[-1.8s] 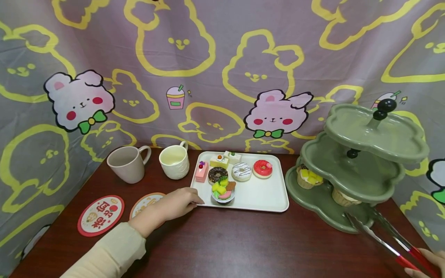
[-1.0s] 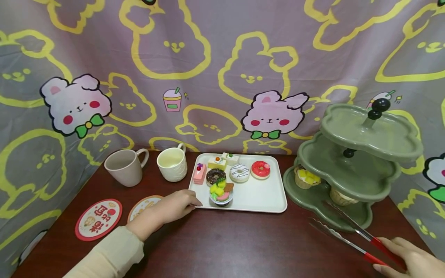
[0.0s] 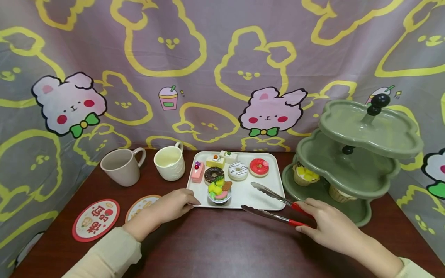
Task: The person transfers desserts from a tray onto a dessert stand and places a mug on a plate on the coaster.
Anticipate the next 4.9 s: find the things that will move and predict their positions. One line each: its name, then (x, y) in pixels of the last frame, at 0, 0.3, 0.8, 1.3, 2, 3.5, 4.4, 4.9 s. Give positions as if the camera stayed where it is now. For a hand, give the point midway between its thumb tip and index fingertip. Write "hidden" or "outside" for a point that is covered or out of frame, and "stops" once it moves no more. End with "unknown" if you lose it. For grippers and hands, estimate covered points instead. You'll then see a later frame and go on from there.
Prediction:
metal tongs with red handles: (286, 212) (277, 210) (266, 208) (255, 206) (250, 203) (249, 203) (254, 204) (254, 203)
right hand: (297, 217) (287, 214) (273, 212) (263, 210) (256, 207) (256, 207) (261, 208) (261, 206)

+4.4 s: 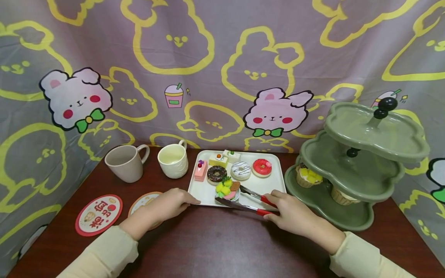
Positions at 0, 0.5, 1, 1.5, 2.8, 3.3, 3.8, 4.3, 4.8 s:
metal tongs with red handles: (257, 204) (257, 203) (257, 202) (260, 201) (296, 203) (314, 207) (331, 214) (344, 220) (354, 226)
fruit-topped cupcake: (227, 191) (228, 190) (229, 188) (231, 185) (268, 180) (287, 182) (303, 186) (314, 191) (324, 196)
right hand: (264, 209) (264, 207) (265, 206) (266, 204) (304, 208) (323, 213) (341, 222) (354, 228) (366, 238)

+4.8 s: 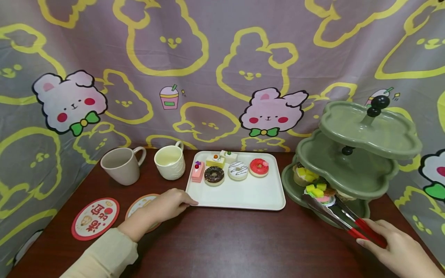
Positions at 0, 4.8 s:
fruit-topped cupcake: (320, 194) (336, 195)

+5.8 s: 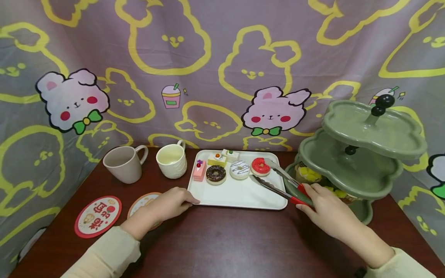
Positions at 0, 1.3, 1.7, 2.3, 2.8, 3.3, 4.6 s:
metal tongs with red handles: (291, 190) (286, 181) (285, 181) (285, 181) (286, 183) (289, 188) (290, 196)
red-iced donut: (261, 166) (261, 166) (261, 166) (261, 165) (262, 165) (262, 170) (258, 177)
right hand: (300, 196) (295, 185) (293, 187) (293, 186) (295, 186) (298, 193) (297, 202)

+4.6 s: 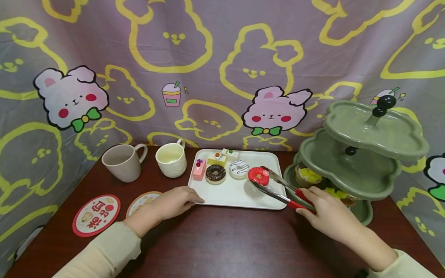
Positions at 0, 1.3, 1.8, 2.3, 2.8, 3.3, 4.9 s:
metal tongs with red handles: (290, 196) (302, 191) (319, 177) (335, 173) (355, 172) (358, 172) (366, 172)
red-iced donut: (259, 177) (265, 170) (280, 153) (297, 148) (318, 146) (322, 148) (323, 150)
right hand: (297, 202) (313, 196) (329, 185) (348, 181) (368, 176) (371, 177) (379, 176)

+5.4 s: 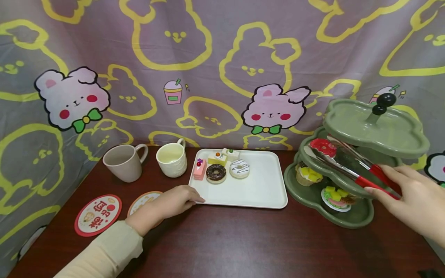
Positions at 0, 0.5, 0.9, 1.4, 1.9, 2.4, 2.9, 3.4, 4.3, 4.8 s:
metal tongs with red handles: (361, 171) (342, 174) (315, 177) (288, 182) (275, 183) (271, 182) stops
right hand: (371, 177) (352, 181) (324, 184) (297, 187) (284, 187) (279, 186) (274, 186) stops

